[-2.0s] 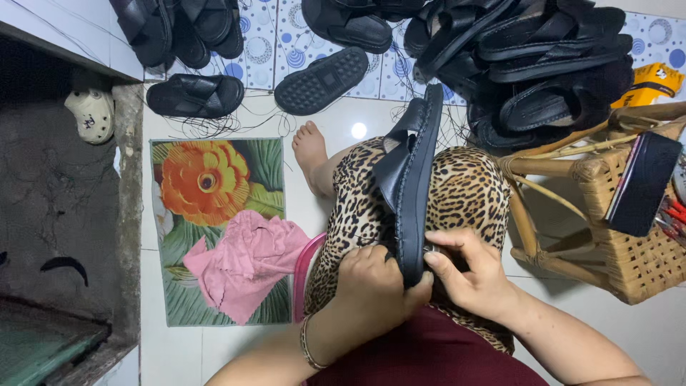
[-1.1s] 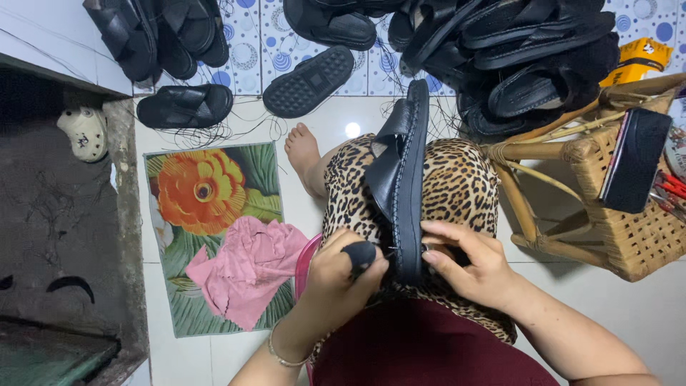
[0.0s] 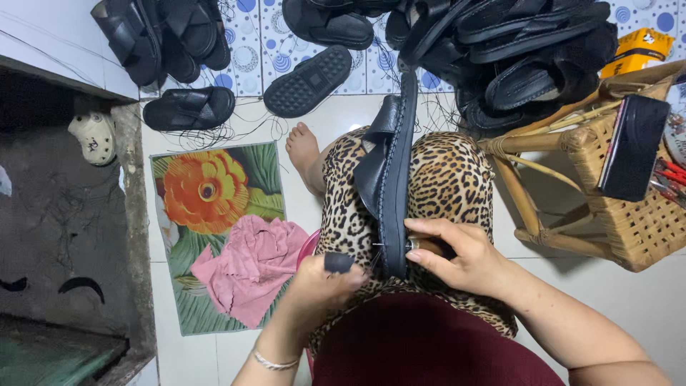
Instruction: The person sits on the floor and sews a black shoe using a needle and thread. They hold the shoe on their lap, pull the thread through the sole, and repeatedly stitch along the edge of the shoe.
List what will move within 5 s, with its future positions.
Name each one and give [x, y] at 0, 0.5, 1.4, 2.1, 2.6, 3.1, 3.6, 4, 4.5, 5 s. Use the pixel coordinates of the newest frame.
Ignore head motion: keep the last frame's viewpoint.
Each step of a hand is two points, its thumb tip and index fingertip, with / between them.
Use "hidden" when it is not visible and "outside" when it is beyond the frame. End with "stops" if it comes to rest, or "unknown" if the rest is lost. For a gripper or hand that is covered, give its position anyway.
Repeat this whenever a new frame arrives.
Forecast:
black cross-strap sandal: [390, 175] [392, 176] [397, 174] [397, 175] [396, 173] [400, 170] [407, 170] [401, 168] [404, 167] [410, 169]
wooden-handled stitching awl: [418, 244] [420, 244] [422, 240] [431, 252] [436, 257] [444, 254] [474, 290] [462, 271] [446, 247] [466, 245]
left hand: [366, 276]/[356, 283] [304, 263]/[288, 270] [371, 270]/[371, 267] [388, 264]/[390, 241] [417, 264]/[390, 209] [422, 259]/[373, 202] [417, 262]/[389, 200] [420, 260]/[373, 204] [430, 251]/[399, 211] [436, 255]/[405, 217]
right hand: [413, 256]/[413, 224] [415, 255]/[415, 238] [423, 251]/[421, 222] [432, 263]/[413, 229] [437, 269]/[416, 229] [447, 251]/[442, 209] [502, 237]/[489, 258] outside [450, 248]/[441, 253] [494, 273]/[487, 304]

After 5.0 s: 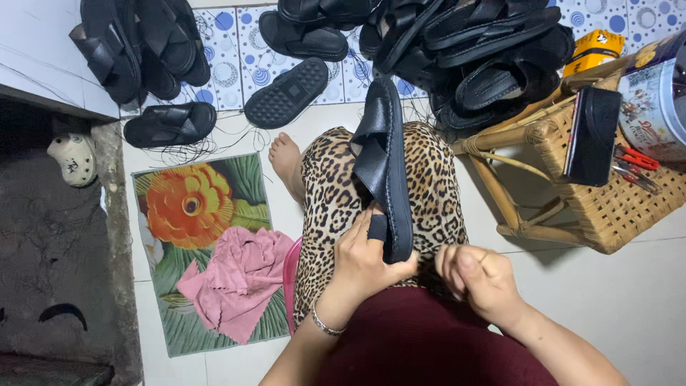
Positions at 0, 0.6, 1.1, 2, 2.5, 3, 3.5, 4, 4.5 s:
black cross-strap sandal: [384, 166] [396, 158] [403, 168] [369, 214] [370, 208] [365, 207] [359, 209] [387, 181] [523, 30]
wooden-handled stitching awl: [442, 235] [465, 231] [485, 227] [466, 236] [463, 237] [457, 235] [454, 235] [472, 225] [490, 144]
left hand: [414, 247]/[381, 212] [414, 245]/[394, 207] [314, 223]/[304, 195] [267, 208]/[280, 189] [234, 223]/[287, 184] [259, 212]/[289, 187] [250, 213]/[286, 186] [270, 220]/[297, 193] [291, 214]/[306, 187]
right hand: [463, 255]/[461, 287] [435, 234]/[454, 190] [473, 212]/[459, 172] [474, 183]/[440, 204] [468, 181]/[442, 200] [459, 182]/[440, 189] [454, 187]/[434, 173] [475, 177]/[460, 184] [505, 102]/[502, 105]

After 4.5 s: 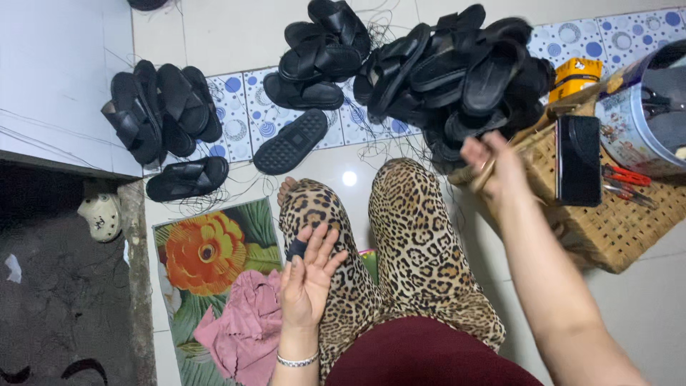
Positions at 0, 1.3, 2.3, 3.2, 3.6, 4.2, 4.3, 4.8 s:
black cross-strap sandal: [494, 75] [507, 82] stops
black cross-strap sandal: [290, 142] [290, 142] [287, 229] [423, 228] [410, 241] [394, 243] [395, 239] [396, 237]
wooden-handled stitching awl: [482, 175] [486, 298] [466, 317] [495, 223] [443, 253] [445, 249] stops
left hand: [297, 256]/[310, 230] [265, 207]/[266, 206] [293, 239]/[275, 246] [397, 274]/[390, 272] [397, 259]/[394, 238] [381, 235]/[384, 228] [362, 232]/[363, 231] [405, 249]/[391, 255]
right hand: [491, 136]/[488, 138] [468, 273]/[468, 262] [442, 301]/[436, 289] [471, 214]/[491, 166] [417, 250]/[433, 208] [418, 247]/[420, 209] [419, 249]/[419, 214] [421, 214]/[406, 210]

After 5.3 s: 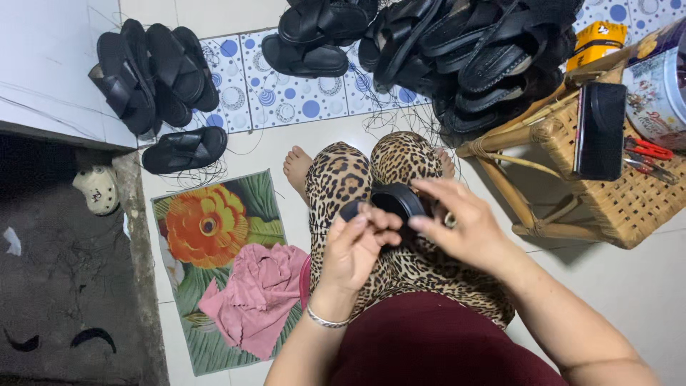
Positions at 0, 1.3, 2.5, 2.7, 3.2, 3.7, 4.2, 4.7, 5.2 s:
black cross-strap sandal: [397, 212] [390, 195] [393, 184] [393, 186] [396, 190] [394, 186] [392, 189] [391, 192] [399, 196]
wooden-handled stitching awl: [448, 220] [460, 190] [448, 193] [437, 185] [439, 190] [418, 190] [418, 195] [415, 195] [452, 205]
left hand: [365, 217]/[371, 215] [361, 208]/[343, 183] [412, 207]/[387, 161] [413, 210]/[387, 160] [415, 215]/[389, 162] [414, 213]/[387, 157] [408, 211]/[385, 185] [386, 195]/[385, 190] [399, 204]/[397, 193]
right hand: [411, 225]/[412, 185] [456, 201]/[440, 164] [456, 218]/[420, 198] [433, 207]/[422, 194] [448, 208]/[425, 197] [427, 197]/[427, 192] [419, 200]/[426, 191] [421, 201]/[422, 191] [483, 216]/[436, 198]

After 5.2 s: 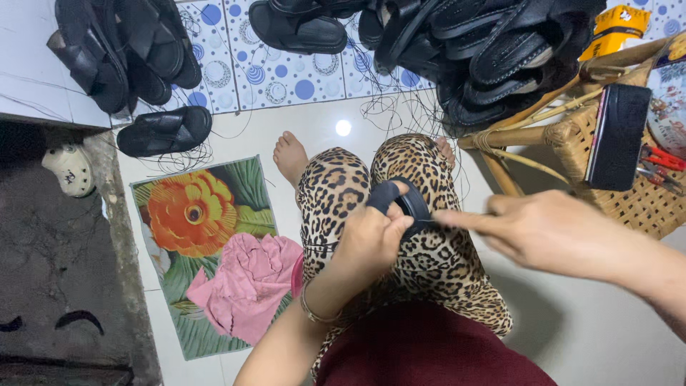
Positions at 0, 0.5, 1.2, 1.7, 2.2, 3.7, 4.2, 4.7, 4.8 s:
wooden-handled stitching awl: [461, 223] [467, 232] [461, 258] [438, 242] [622, 163] [493, 190] [450, 216] [456, 209] [450, 206]
black sewing thread: [424, 221] [433, 219] [432, 217] [411, 229] [386, 246] hidden [392, 222] hidden hidden
left hand: [405, 222]/[403, 208] [396, 211]/[393, 181] [396, 197]/[382, 218] [403, 220]/[398, 188] [365, 258]/[346, 270] [300, 208]/[299, 216] [314, 201]/[299, 193] [420, 227]/[394, 179] [420, 226]/[394, 179]
right hand: [493, 237]/[444, 215] [458, 204]/[452, 220] [461, 208]/[457, 219] [411, 242]/[402, 230] [638, 132]/[653, 141] [459, 211]/[458, 155] [454, 236]/[422, 214] [464, 231]/[426, 209] [463, 228]/[431, 208]

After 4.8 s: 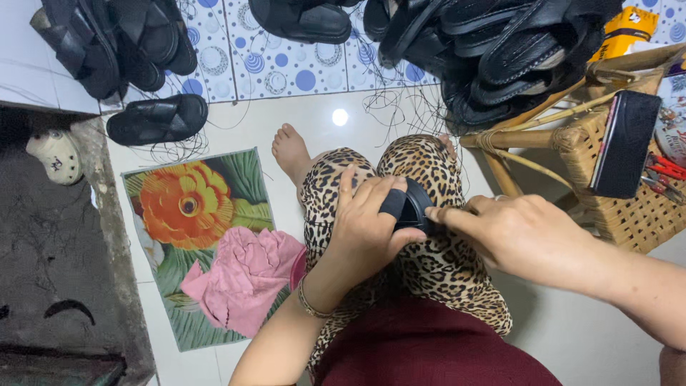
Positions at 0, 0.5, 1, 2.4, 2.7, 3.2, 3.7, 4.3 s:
wooden-handled stitching awl: [459, 214] [430, 214] [429, 223] [531, 217] [488, 233] [483, 263] [446, 233] [483, 214]
black sewing thread: hidden hidden hidden [465, 218] [449, 221] [405, 227] hidden hidden
left hand: [430, 237]/[403, 186] [428, 238]/[401, 181] [412, 244]/[404, 243] [392, 221]/[396, 202] [416, 220]/[407, 197] [375, 203]/[376, 194] [386, 235]/[389, 226] [352, 216]/[372, 203]
right hand: [471, 237]/[439, 216] [436, 224]/[445, 215] [437, 227]/[446, 222] [538, 227]/[502, 191] [475, 205]/[470, 221] [469, 242]/[472, 262] [457, 205]/[451, 211] [455, 211]/[444, 179]

